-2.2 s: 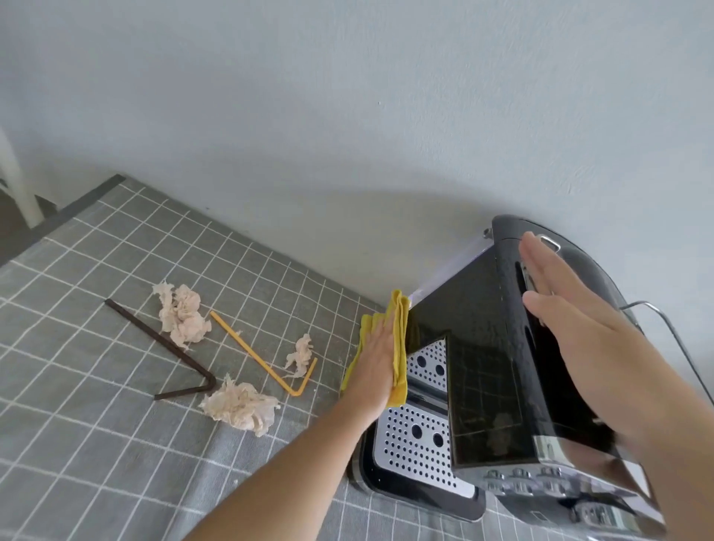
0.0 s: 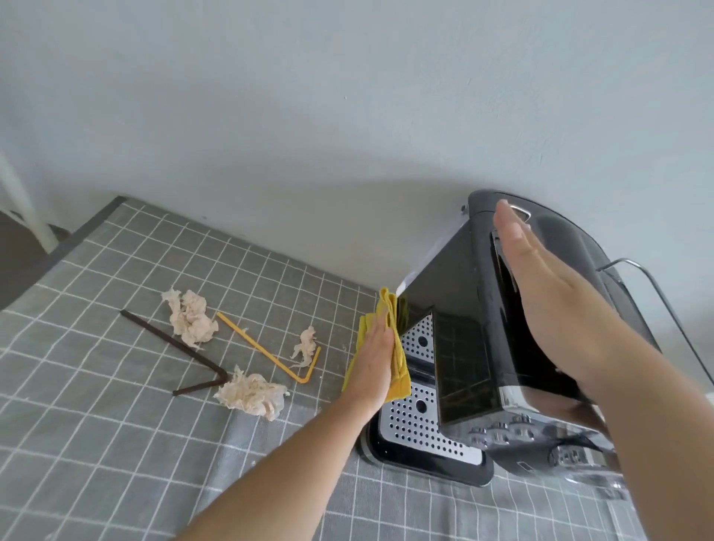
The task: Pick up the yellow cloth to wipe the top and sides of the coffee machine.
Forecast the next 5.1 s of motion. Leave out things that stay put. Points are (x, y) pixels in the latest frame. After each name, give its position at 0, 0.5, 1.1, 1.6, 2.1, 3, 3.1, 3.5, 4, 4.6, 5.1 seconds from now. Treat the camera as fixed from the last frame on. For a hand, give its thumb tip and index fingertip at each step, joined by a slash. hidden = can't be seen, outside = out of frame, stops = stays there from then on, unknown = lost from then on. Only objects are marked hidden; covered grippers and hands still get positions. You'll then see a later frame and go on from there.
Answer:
yellow cloth: (394, 346) (458, 354) (484, 389) (444, 329) (417, 308) (430, 266) (455, 250) (458, 315) (443, 351) (458, 407) outside
left hand: (393, 316)/(391, 297) (477, 363)/(468, 296) (504, 383)/(491, 310) (477, 320)/(461, 277) (436, 267)/(454, 270) (451, 247)/(450, 232) (478, 237)/(472, 212) (493, 302)/(475, 253) (483, 345)/(473, 302) (495, 419)/(497, 356) outside
right hand: (511, 218)/(490, 184) (518, 221)/(506, 189) (524, 220)/(511, 193) (537, 215)/(519, 194) (531, 214)/(511, 191) (535, 212)/(514, 189) (530, 213)/(511, 194) (537, 215)/(516, 192) (523, 221)/(512, 199) (675, 533)/outside outside

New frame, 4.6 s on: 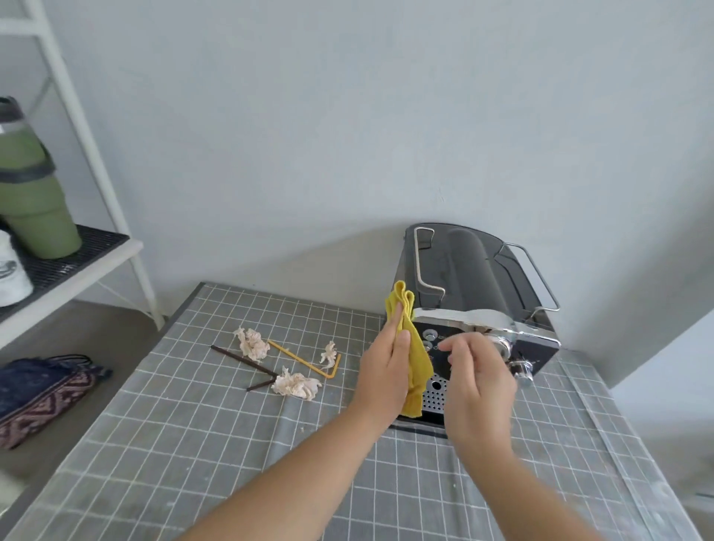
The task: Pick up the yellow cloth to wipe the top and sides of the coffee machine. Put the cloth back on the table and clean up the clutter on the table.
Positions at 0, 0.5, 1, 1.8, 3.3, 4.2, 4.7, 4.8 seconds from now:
yellow cloth: (414, 351) (438, 465) outside outside (372, 520) stops
dark brown bent straw: (250, 363) (250, 363) (250, 363) (250, 363) (247, 373) outside outside outside
yellow bent straw: (303, 361) (303, 361) (303, 361) (303, 361) (309, 372) outside outside outside
left hand: (403, 327)/(406, 300) (442, 509)/(434, 445) outside outside/(374, 484) (260, 376)/(257, 375) outside outside outside
right hand: (460, 338)/(436, 350) (453, 423)/(469, 453) (475, 535)/outside (418, 531)/(420, 484) (323, 364)/(319, 365) outside outside outside

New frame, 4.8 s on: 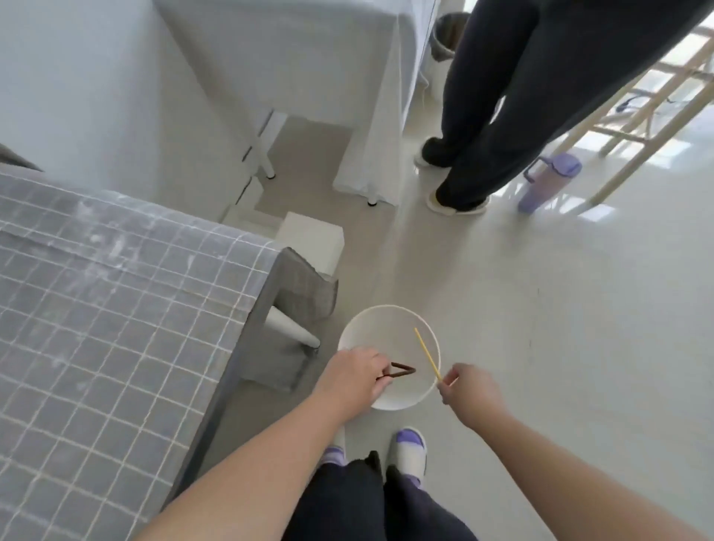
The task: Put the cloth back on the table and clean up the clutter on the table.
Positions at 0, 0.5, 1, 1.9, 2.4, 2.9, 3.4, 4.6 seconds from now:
dark brown bent straw: (399, 368) (383, 352) stops
yellow bent straw: (428, 355) (386, 354) stops
medium crumpled tissue: hidden hidden hidden outside outside outside (67, 418) hidden
large crumpled tissue: outside outside outside outside outside outside (158, 360) (378, 370)
left hand: (392, 374)/(386, 368) (374, 349)/(373, 338) (170, 334)/(177, 325) outside outside outside (42, 441)/(43, 428) (375, 333)/(373, 303)
right hand: (442, 384)/(444, 388) (427, 349)/(426, 349) (256, 294)/(258, 300) outside outside outside (187, 362)/(167, 362) (411, 332)/(408, 310)

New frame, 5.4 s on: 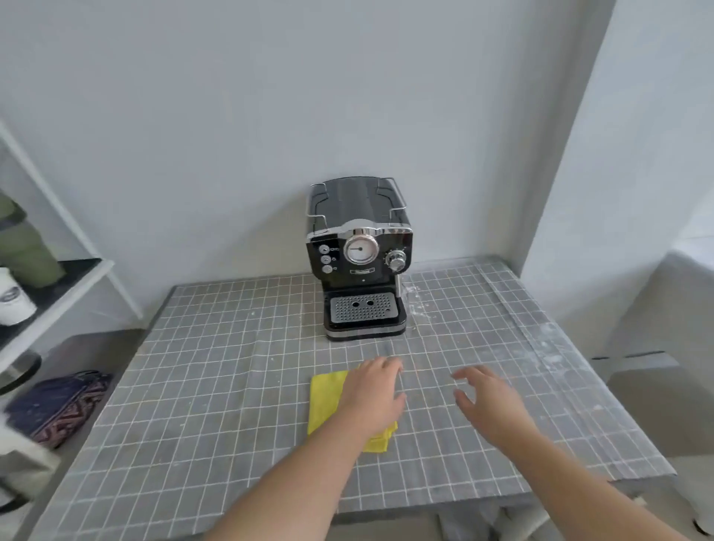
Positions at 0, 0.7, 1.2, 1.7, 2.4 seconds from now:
yellow cloth: (332, 407) (356, 420) (316, 380) (134, 463) (146, 480)
left hand: (404, 389)/(401, 365) (324, 385)/(322, 367) (282, 354)/(280, 355) (71, 431)/(68, 435) (118, 454)/(108, 427)
right hand: (455, 387)/(450, 373) (362, 379)/(364, 362) (327, 353)/(330, 352) (140, 425)/(140, 425) (137, 454)/(148, 439)

